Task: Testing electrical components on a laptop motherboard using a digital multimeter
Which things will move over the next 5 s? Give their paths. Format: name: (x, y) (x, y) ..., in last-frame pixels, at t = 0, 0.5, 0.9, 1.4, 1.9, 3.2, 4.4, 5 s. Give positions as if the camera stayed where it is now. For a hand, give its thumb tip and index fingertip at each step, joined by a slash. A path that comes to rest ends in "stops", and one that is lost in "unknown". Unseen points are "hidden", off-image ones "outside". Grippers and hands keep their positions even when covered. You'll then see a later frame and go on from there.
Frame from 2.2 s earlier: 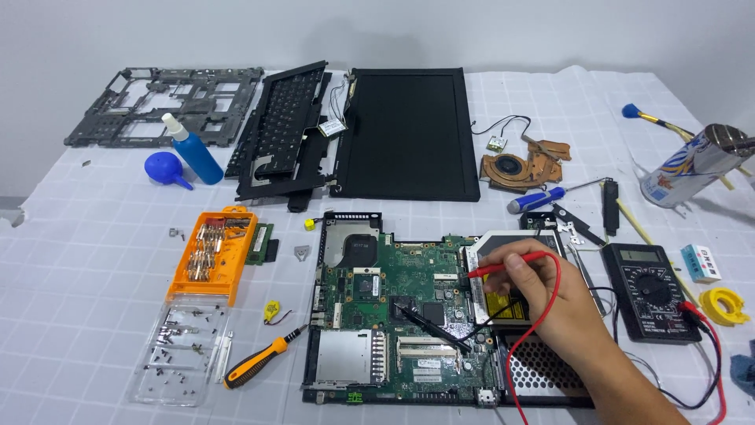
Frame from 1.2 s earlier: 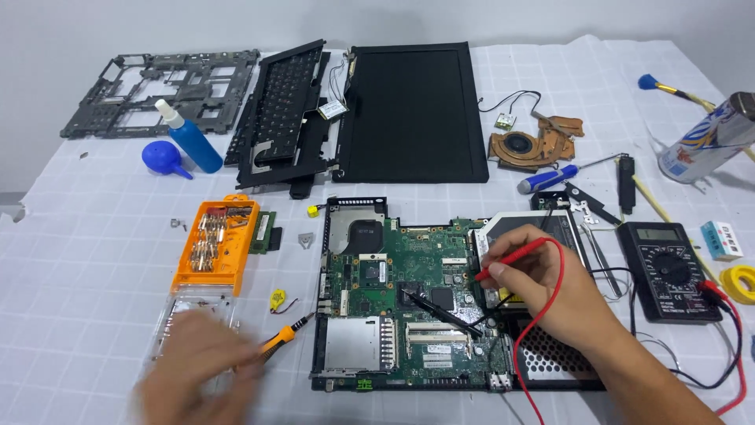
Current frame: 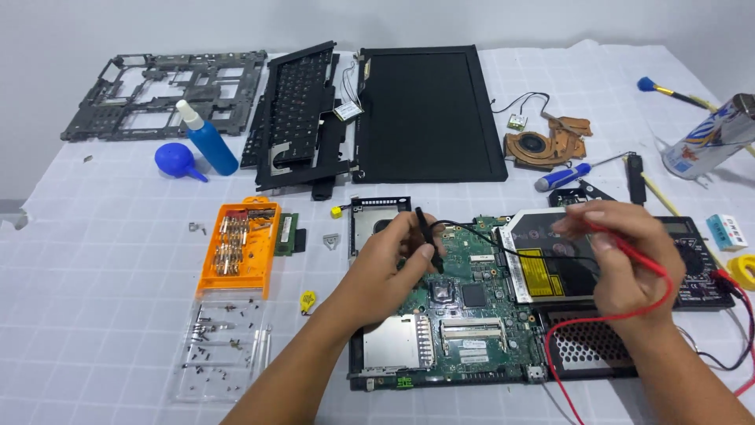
red multimeter probe: (622, 244) (606, 267) (557, 259) (649, 220) (604, 229) (535, 238) (525, 230) (496, 243)
black multimeter probe: (428, 238) (436, 247) (438, 246) (431, 247) (429, 236) (442, 257) (422, 238) (413, 235)
left hand: (430, 247)/(441, 229) (442, 255)/(438, 234) (446, 250)/(450, 220) (438, 251)/(434, 245) (431, 238)/(430, 224) (451, 261)/(436, 251) (427, 240)/(418, 208) (415, 232)/(413, 204)
right hand: (600, 236)/(591, 220) (585, 255)/(550, 235) (541, 248)/(497, 239) (618, 196)/(577, 189) (634, 205)/(587, 227) (524, 242)/(526, 222) (530, 225)/(535, 208) (504, 242)/(499, 237)

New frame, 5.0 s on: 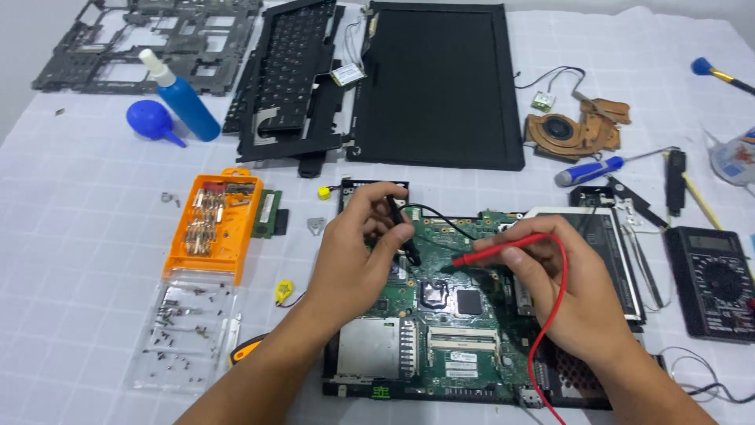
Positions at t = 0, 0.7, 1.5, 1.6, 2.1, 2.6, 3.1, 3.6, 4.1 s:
red multimeter probe: (499, 248) (463, 296) (451, 305) (454, 310) (470, 303) (467, 288) (425, 287) (478, 287) outside
black multimeter probe: (402, 231) (402, 232) (401, 230) (403, 229) (401, 230) (395, 226) (373, 230) (403, 222) (413, 229)
left hand: (406, 228)/(406, 194) (403, 232)/(406, 193) (403, 232)/(407, 192) (407, 232)/(409, 192) (402, 238)/(389, 192) (396, 231)/(382, 189) (369, 253)/(370, 184) (405, 249)/(399, 183) (413, 248)/(413, 188)
right hand: (509, 249)/(504, 241) (462, 307)/(468, 304) (446, 315)/(453, 313) (442, 316)/(449, 312) (470, 326)/(466, 322) (478, 322)/(450, 303) (447, 328)/(429, 299) (494, 322)/(462, 302) outside

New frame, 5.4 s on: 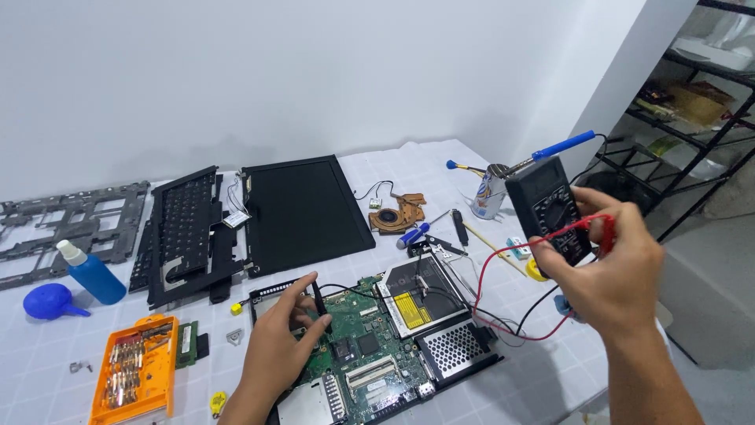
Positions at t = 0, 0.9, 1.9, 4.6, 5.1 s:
red multimeter probe: (606, 234) (377, 297) (382, 287) (442, 255) (391, 293)
black multimeter probe: (320, 303) hidden hidden hidden (191, 391)
black digital multimeter: (551, 216) (347, 288) (326, 287) (425, 281) (409, 271)
left hand: (325, 322)/(313, 273) (318, 309)/(341, 299) (299, 295)/(315, 285) (341, 397)/(365, 405) (222, 358)/(229, 395)
right hand: (537, 245)/(585, 227) (333, 321)/(376, 302) (355, 300)/(368, 290) (429, 260)/(448, 263) (409, 253)/(381, 293)

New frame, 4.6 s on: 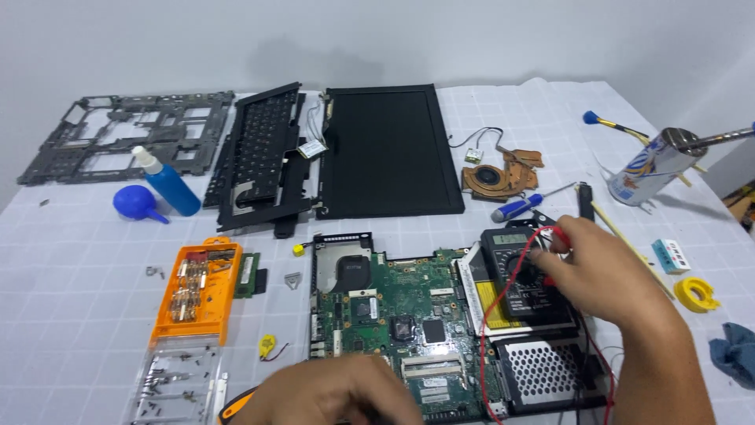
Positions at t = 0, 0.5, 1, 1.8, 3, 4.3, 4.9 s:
red multimeter probe: (558, 248) (488, 307) (418, 296) (414, 363) (421, 282) stops
black multimeter probe: hidden (188, 413) (364, 327) (348, 301) (359, 307) (357, 319) (357, 321)
left hand: outside (235, 377)/(239, 424) (338, 296)/(368, 303) (376, 290)/(388, 282) (373, 323)/(371, 309) (373, 325)/(370, 318) (376, 332)/(368, 320)
right hand: (537, 250)/(564, 260) (532, 260)/(471, 299) (428, 290)/(402, 302) (438, 355)/(396, 363) (410, 284)/(413, 279) stops

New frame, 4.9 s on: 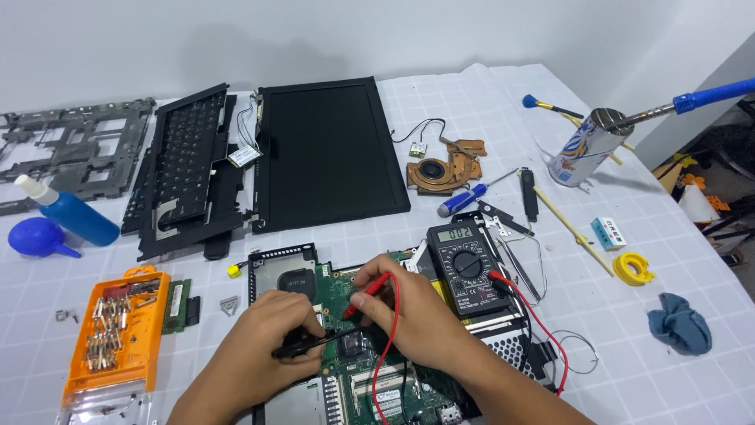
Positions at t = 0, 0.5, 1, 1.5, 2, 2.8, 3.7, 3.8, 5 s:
red multimeter probe: (366, 294) (366, 295) (365, 296) (365, 296) (367, 295) (365, 295) (365, 295) (366, 295) (430, 263)
black multimeter probe: (302, 345) (300, 344) (300, 344) (299, 345) (299, 346) (300, 346) (300, 346) (301, 346) (204, 330)
left hand: (325, 352)/(313, 342) (325, 350)/(312, 343) (323, 351)/(311, 341) (323, 353)/(312, 342) (324, 352)/(312, 341) (323, 351)/(315, 341) (324, 352)/(313, 342) (323, 352)/(312, 342) (207, 332)/(219, 324)
right hand: (353, 297)/(358, 293) (353, 298)/(358, 293) (354, 299)/(356, 293) (355, 298)/(355, 292) (355, 297)/(355, 287) (353, 297)/(355, 288) (354, 298)/(355, 289) (354, 297)/(354, 289) (428, 249)/(432, 232)

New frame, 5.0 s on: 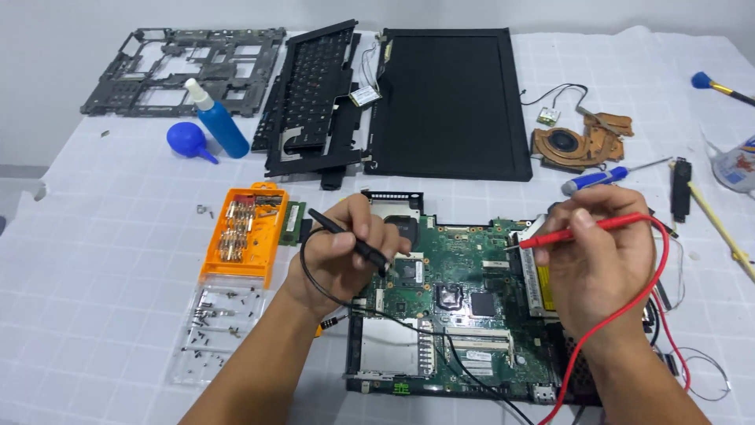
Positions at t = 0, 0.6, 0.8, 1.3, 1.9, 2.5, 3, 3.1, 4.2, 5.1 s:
red multimeter probe: (576, 231) (576, 235) (557, 241) (545, 248) outside outside (664, 418) (643, 414) (595, 393) (580, 380)
black multimeter probe: (349, 240) (411, 285) (413, 290) (416, 293) (428, 306) (444, 399) outside (478, 416) (484, 405) (479, 390)
left hand: (355, 241)/(360, 238) (432, 308)/(425, 289) (432, 310)/(431, 298) (432, 314)/(432, 299) (452, 313)/(443, 302) (475, 412)/(465, 389) outside/(485, 419) (505, 423)/(488, 408) (503, 408)/(495, 397) (500, 396)/(489, 384)
right hand: (577, 216)/(586, 199) (572, 223)/(581, 204) (542, 233)/(550, 212) (532, 241)/(527, 226) outside/(506, 420) outside (645, 413)/(681, 405) (622, 413)/(681, 404) (583, 400)/(622, 389) (598, 389)/(594, 360)

